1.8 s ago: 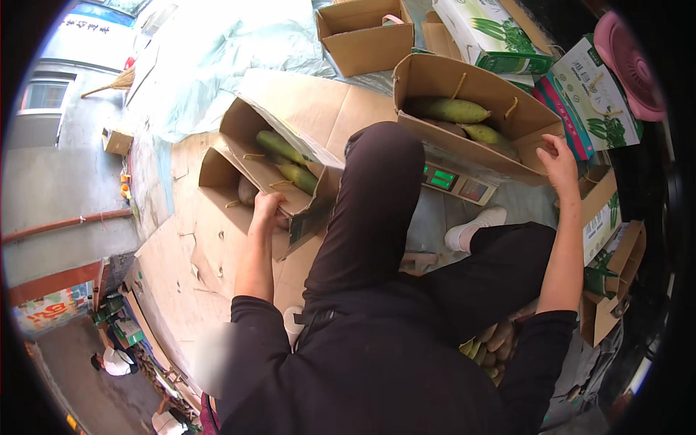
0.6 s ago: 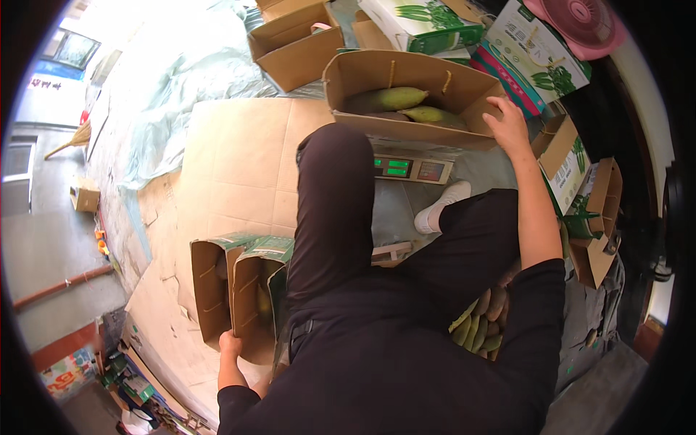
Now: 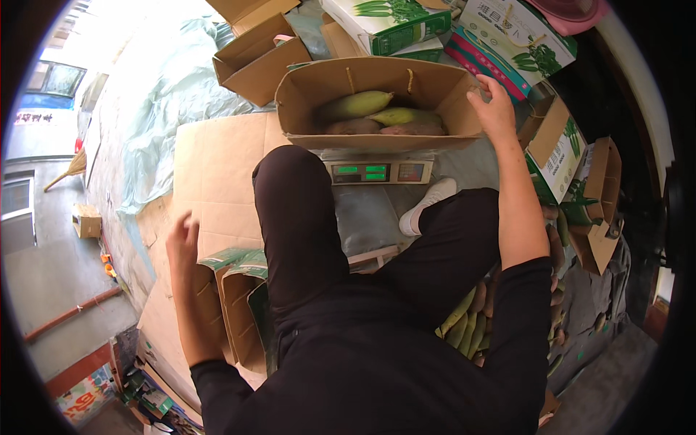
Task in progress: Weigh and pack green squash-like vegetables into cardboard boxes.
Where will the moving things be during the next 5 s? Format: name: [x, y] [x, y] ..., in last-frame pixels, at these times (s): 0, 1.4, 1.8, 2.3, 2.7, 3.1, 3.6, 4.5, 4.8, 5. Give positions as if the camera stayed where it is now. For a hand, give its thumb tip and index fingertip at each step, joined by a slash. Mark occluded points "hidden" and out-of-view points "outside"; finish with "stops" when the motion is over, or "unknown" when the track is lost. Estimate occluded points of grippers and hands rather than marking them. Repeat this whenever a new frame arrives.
cardboard box of green and brown vegetables: [378, 105] [231, 152] [209, 218] [211, 229] [217, 232] [218, 300] [226, 306] hidden hidden hidden
left hand: [197, 224]/[191, 217] [180, 197]/[180, 194] [172, 252]/[168, 252] [239, 256]/[235, 236] [230, 267]/[232, 259] [238, 315]/[239, 314] [186, 265]/[186, 260] [350, 143]/[361, 130] [339, 137]/[347, 127] [333, 137]/[339, 128]
right hand: [468, 94]/[477, 78] [302, 112]/[306, 112] [250, 188]/[253, 185] [291, 110]/[295, 108] [390, 137]/[390, 134] [382, 146]/[381, 140] [364, 144]/[363, 134] [485, 108]/[484, 106] [525, 145]/[525, 143] [572, 166]/[578, 162]

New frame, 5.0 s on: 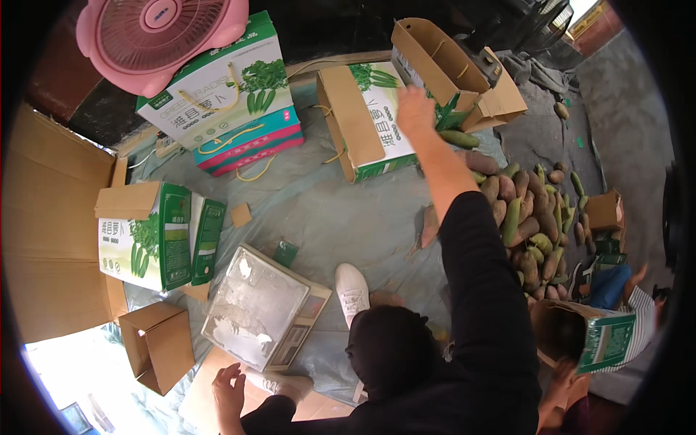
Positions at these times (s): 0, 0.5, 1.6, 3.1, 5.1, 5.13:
open cardboard box with yellow rope handles: [437, 71] [428, 75] [297, 182] [244, 339] [245, 333] [245, 334]
green and white printed box: hidden hidden hidden [382, 80] [395, 53] [396, 50]
left hand: [243, 378]/[238, 366] [254, 373]/[251, 362] [232, 392]/[200, 387] [249, 393]/[246, 387] stops
right hand: [405, 107]/[404, 95] [437, 114]/[444, 107] [460, 271]/[489, 244] [359, 207]/[363, 200] [370, 85]/[371, 81] [371, 84]/[374, 81]

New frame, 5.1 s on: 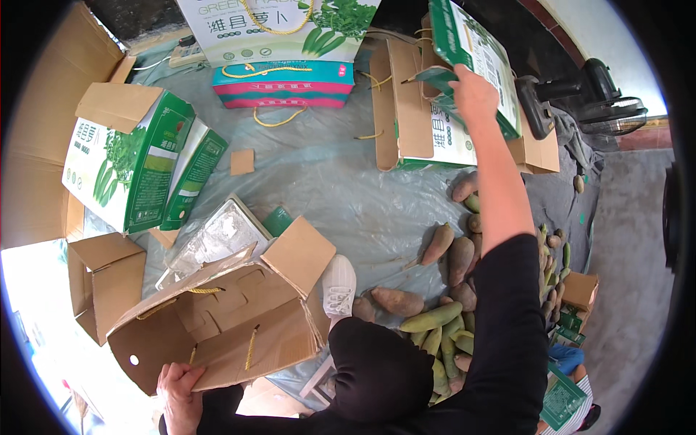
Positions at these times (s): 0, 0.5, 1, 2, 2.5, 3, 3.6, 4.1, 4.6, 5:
open cardboard box with yellow rope handles: [217, 321] [217, 324] [221, 325] [219, 321] [220, 316] [217, 323] [218, 330] [210, 328] stops
green and white printed box: [476, 60] [471, 112] stops
green vegetable with thin root: [431, 318] [431, 318] [431, 318] [431, 318] [431, 318] [431, 318] [449, 315] [452, 295] outside [219, 334]
left hand: [202, 386]/[202, 375] [205, 388]/[203, 377] [206, 388]/[204, 376] [203, 385]/[204, 373] [214, 387]/[213, 368] [207, 385]/[207, 368] [208, 381]/[208, 364] [214, 379]/[211, 365] stops
right hand: [455, 82]/[460, 80] [373, 205]/[362, 191] [392, 196]/[391, 194] [398, 171]/[394, 166] [361, 283]/[356, 273] [393, 312]/[391, 308] [423, 316]/[417, 307] [448, 292]/[461, 271] [253, 429]/[210, 415] [235, 316]/[213, 303]

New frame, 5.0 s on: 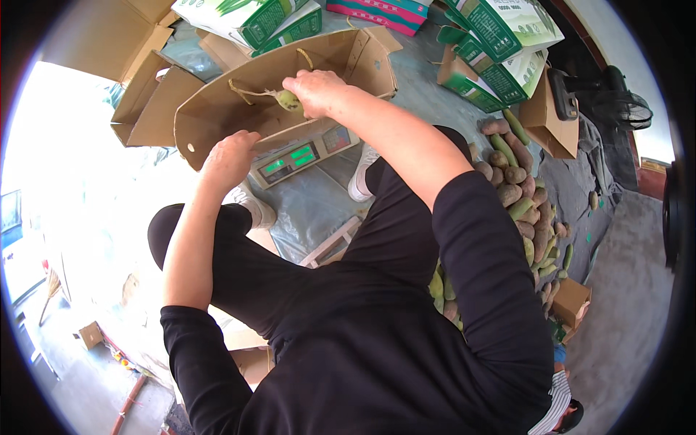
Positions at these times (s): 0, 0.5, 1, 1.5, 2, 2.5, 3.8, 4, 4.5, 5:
open cardboard box with yellow rope handles: [283, 96] [286, 95] [290, 90] [286, 93] [280, 96] [283, 96] [289, 99] [290, 99] [291, 97] [302, 92]
right hand: [306, 101]/[292, 87] [399, 52]/[395, 37] [419, 191]/[422, 178] [417, 179]/[419, 169] [425, 170]/[427, 167] [458, 107]/[483, 79] [393, 57]/[388, 46] [438, 114]/[437, 105] [399, 239]/[408, 231] [404, 228]/[404, 222]

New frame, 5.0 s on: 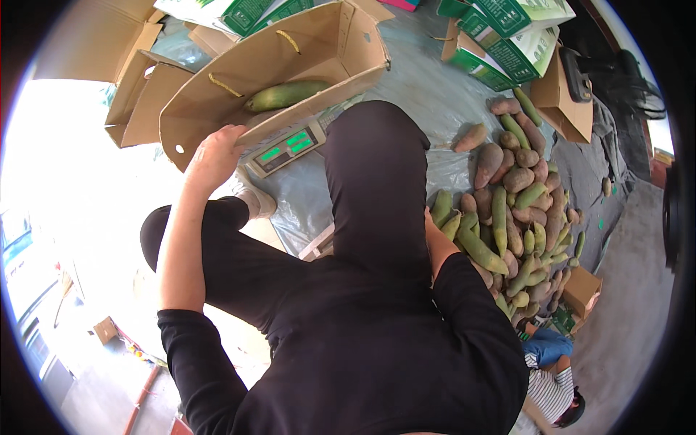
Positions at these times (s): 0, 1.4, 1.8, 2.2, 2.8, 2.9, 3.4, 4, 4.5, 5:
open cardboard box with yellow rope handles: [274, 82] [258, 85] [259, 89] [264, 88] [263, 84] [264, 83] [260, 82] [259, 86] [255, 90] [264, 91]
tapered green vegetable: hidden [345, 43] [321, 59] [302, 72] stops
curved green vegetable: [481, 251] [481, 251] [481, 251] [481, 251] [488, 253] [488, 252] [450, 145] [200, 88] [253, 102] [253, 102]
right hand: [407, 211]/[406, 204] [368, 37]/[388, 8] [391, 64]/[395, 54] [422, 195]/[423, 195] [469, 237]/[471, 230] [470, 241]/[472, 232] [442, 162]/[454, 129] [218, 112]/[196, 70] [323, 40]/[320, 12] [435, 198]/[438, 193]

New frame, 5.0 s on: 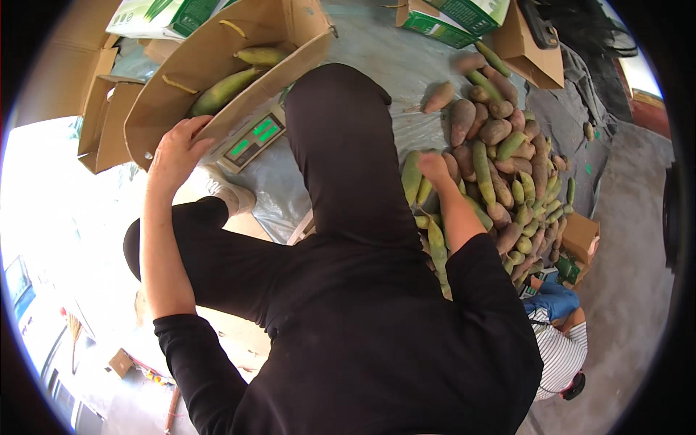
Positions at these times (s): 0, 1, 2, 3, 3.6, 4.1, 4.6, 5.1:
thick green vegetable: [411, 177] hidden outside [228, 102] stops
pale green pointed vegetable: [424, 189] [424, 189] [424, 189] [424, 189] [429, 171] [423, 153] [428, 146] [414, 54]
left hand: [209, 141]/[208, 120] [202, 154]/[203, 132] [209, 157]/[203, 147] [197, 151]/[195, 130] [204, 151]/[200, 128] [208, 151]/[204, 130] [210, 156]/[204, 134] [213, 153]/[205, 135]
right hand: [416, 164]/[418, 159] [393, 179]/[407, 169] [242, 11]/outside [400, 121]/[399, 115] [415, 187]/[431, 184] [404, 166]/[407, 169] [404, 157]/[406, 161] [436, 58]/[415, 59]

